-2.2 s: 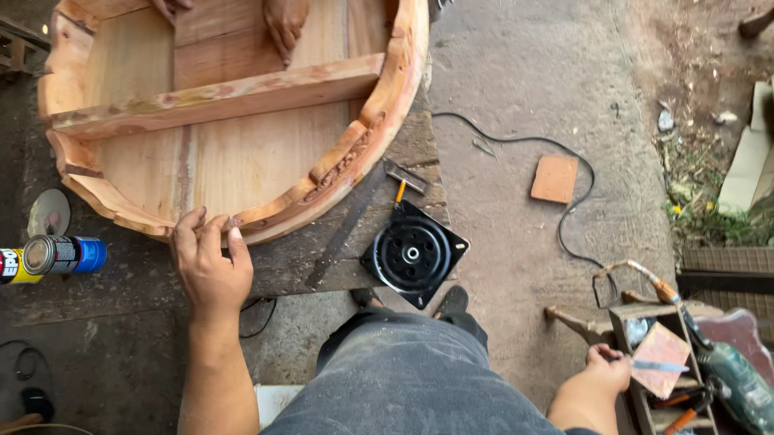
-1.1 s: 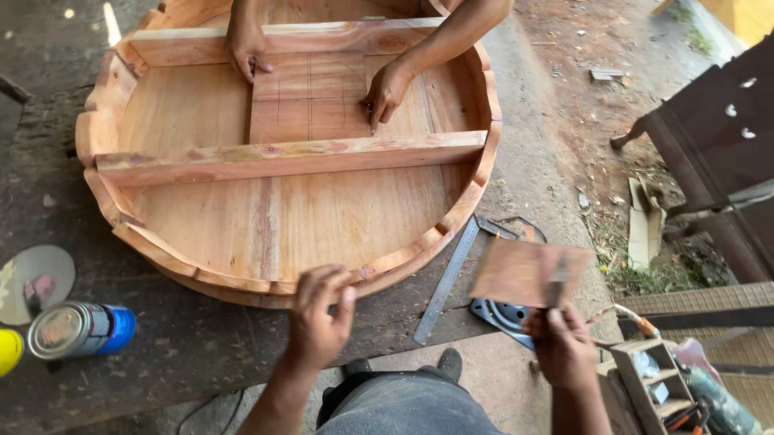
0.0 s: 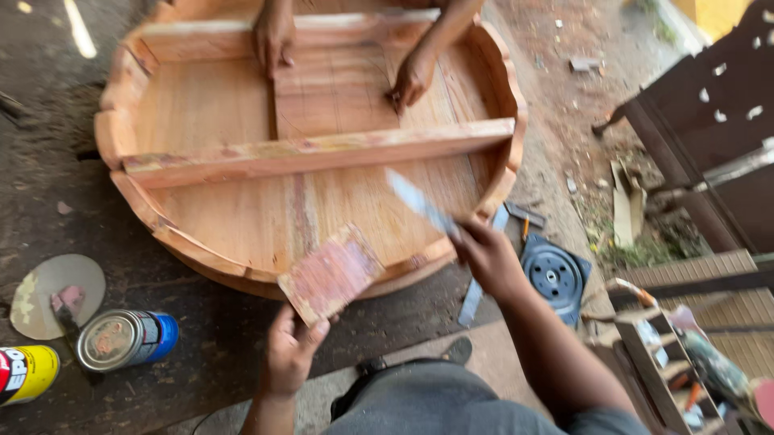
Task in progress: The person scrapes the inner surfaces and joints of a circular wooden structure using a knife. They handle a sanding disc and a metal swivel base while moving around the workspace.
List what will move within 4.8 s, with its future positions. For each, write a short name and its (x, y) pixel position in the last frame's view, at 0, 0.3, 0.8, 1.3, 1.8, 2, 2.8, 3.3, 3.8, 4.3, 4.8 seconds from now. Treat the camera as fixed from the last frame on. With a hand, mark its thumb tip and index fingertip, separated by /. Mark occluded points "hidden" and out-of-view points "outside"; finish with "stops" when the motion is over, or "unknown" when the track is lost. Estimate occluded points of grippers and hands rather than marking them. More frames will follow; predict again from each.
small pink-stained wooden board: (331, 274) (327, 282) (329, 274) (344, 313) (257, 350) stops
short knife with black handle: (429, 210) (404, 154) (460, 262) (489, 267) (438, 266) (415, 274) (254, 313) (139, 288) (163, 306) (260, 368) (271, 359)
long steel knife blade: (68, 324) (68, 324) (68, 324) (68, 324) (68, 324) (68, 324) (79, 330) (32, 331) (173, 364) (226, 378) (251, 382)
left hand: (325, 325)/(327, 302) (318, 328)/(316, 300) (318, 318)/(318, 291) (310, 351)/(319, 310) (219, 385)/(202, 372) (173, 402)/(151, 393) (92, 358)/(79, 368) (35, 382)/(37, 378) (147, 414)/(149, 422) (211, 409)/(216, 417) (247, 415)/(253, 422)
right hand: (453, 234)/(445, 225) (420, 171)/(407, 164) (477, 286)/(469, 278) (500, 291)/(493, 284) (458, 286)/(452, 286) (437, 290)/(430, 288) (260, 337)/(263, 326) (150, 321)/(161, 312) (185, 328)/(170, 295) (292, 371)/(271, 358) (303, 360)/(287, 351)

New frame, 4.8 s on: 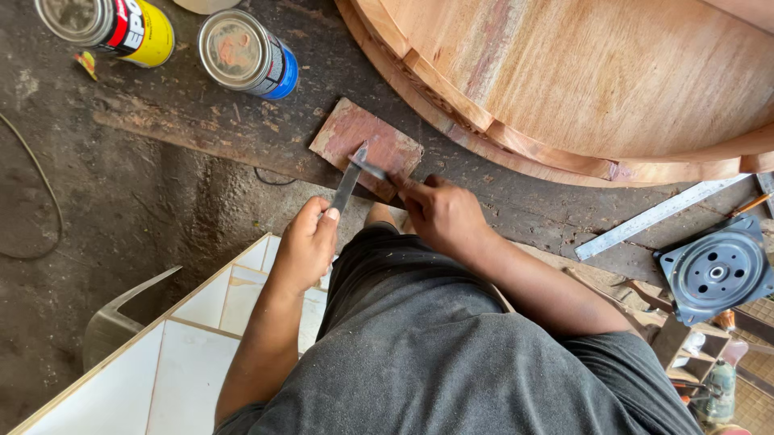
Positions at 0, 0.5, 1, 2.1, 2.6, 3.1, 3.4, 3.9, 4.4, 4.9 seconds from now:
short knife with black handle: (377, 173) (395, 155) (401, 178) (395, 117) (482, 169) (630, 172) (619, 155) (505, 176) (503, 148) outside
long steel knife blade: (348, 181) (354, 185) (360, 193) (242, 130) stops
round disc with pink putty: (206, 4) (206, 4) (206, 4) (206, 4) (206, 4) outside outside (448, 172) (384, 151) (370, 189)
left hand: (335, 212)/(337, 219) (321, 222)/(336, 190) (347, 225)/(344, 196) (136, 33)/(125, 2) outside outside (291, 3)/outside (396, 159)/(414, 129) (347, 145)/(360, 117) (326, 195)/(332, 169)
right hand: (408, 194)/(396, 175) (430, 188)/(413, 160) (425, 206)/(414, 179) (394, 147)/(410, 126) (469, 197)/(490, 180) (617, 204)/(633, 195) (632, 180)/(631, 154) (545, 190)/(524, 170) (529, 164)/(518, 132) outside

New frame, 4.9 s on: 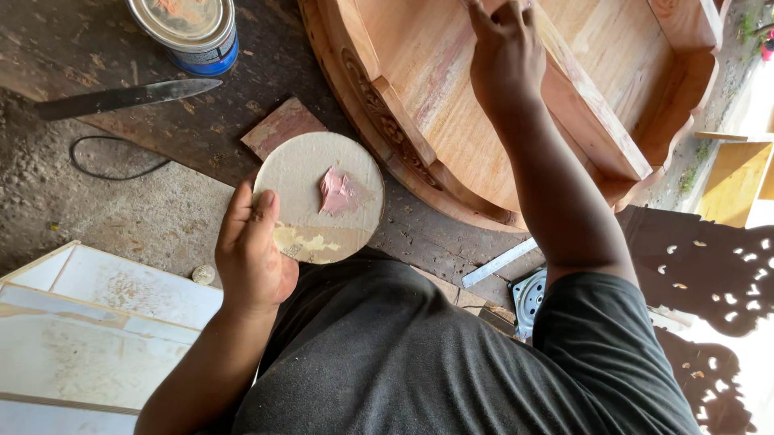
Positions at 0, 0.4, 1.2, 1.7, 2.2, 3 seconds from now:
short knife with black handle: (464, 65) outside outside outside (471, 11) (470, 12)
round disc with pink putty: (319, 198) (317, 203) (349, 1) outside outside outside
right hand: (494, 35)/(471, 2) (475, 18)/outside (484, 34)/outside (453, 6)/outside (483, 41)/(484, 39) (491, 43)/(477, 28)

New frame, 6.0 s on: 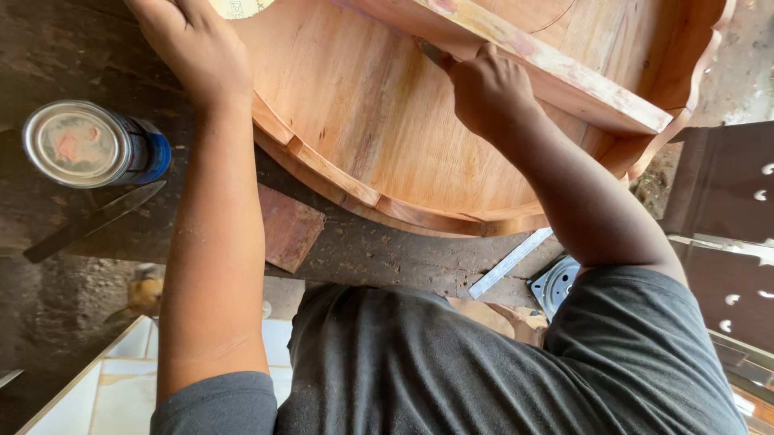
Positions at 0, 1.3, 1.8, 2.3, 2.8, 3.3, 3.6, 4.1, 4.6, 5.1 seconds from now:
short knife with black handle: (437, 56) (440, 46) outside (454, 53) (549, 95) (486, 131) (493, 118) (467, 56) (462, 70) (496, 76)
round disc with pink putty: hidden outside outside (299, 15) (358, 53) (449, 117) (423, 80) (356, 59) (378, 62) (382, 62)
right hand: (466, 74)/(455, 61) (462, 82)/(443, 47) (361, 29)/outside (477, 78)/(480, 74) (546, 121)/(550, 92) (518, 148)/(507, 124) (517, 148)/(508, 129) (494, 87)/(473, 55) (488, 102)/(469, 62) (522, 101)/(515, 94)

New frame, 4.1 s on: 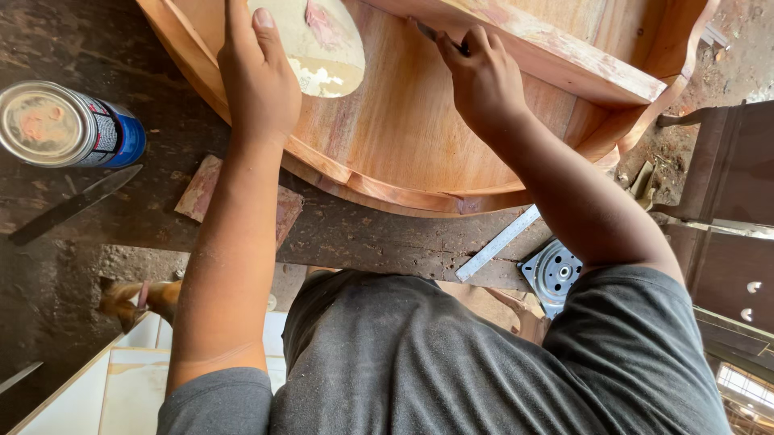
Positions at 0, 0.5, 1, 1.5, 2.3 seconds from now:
short knife with black handle: (433, 35) (429, 49) (466, 55) (426, 37) (488, 61)
round disc with pink putty: (311, 39) (324, 36) (329, 35) stops
left hand: (260, 17)/outside (282, 14)/outside (286, 15)/outside (292, 16)/outside (288, 26)/outside
right hand: (463, 66)/(439, 33) (457, 81)/(436, 40) (493, 79)/(487, 73) (446, 65)/(430, 24) (514, 94)/(493, 64)

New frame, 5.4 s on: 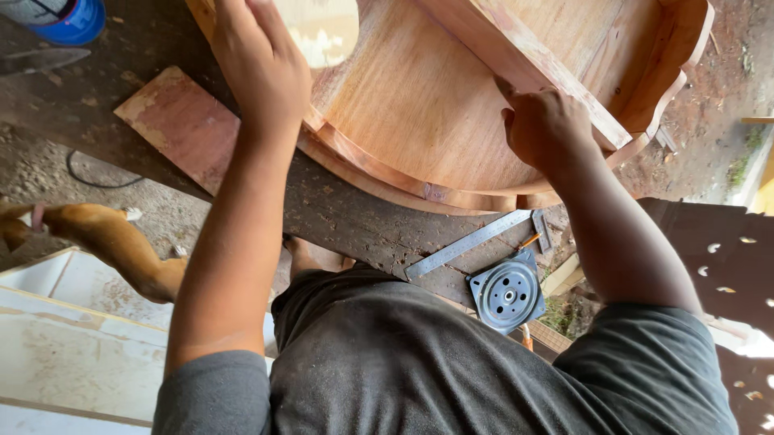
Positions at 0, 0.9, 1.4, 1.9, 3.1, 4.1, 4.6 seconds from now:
short knife with black handle: (504, 87) (414, 2) (544, 107) (498, 124) (484, 64) (522, 105) (482, 67)
round disc with pink putty: (317, 24) (311, 16) (377, 48) (457, 115) (381, 65) (384, 86) (382, 68)
left hand: outside outside (329, 32)/outside (416, 107)/(421, 66) (362, 51)/(350, 9) (349, 55)/(353, 52) (355, 52)/(345, 15)
right hand: (505, 111)/(497, 83) (428, 29)/(416, 1) (553, 131)/(566, 92) (520, 148)/(520, 123) (504, 91)/(491, 62) (538, 131)/(527, 116) (502, 96)/(482, 55)

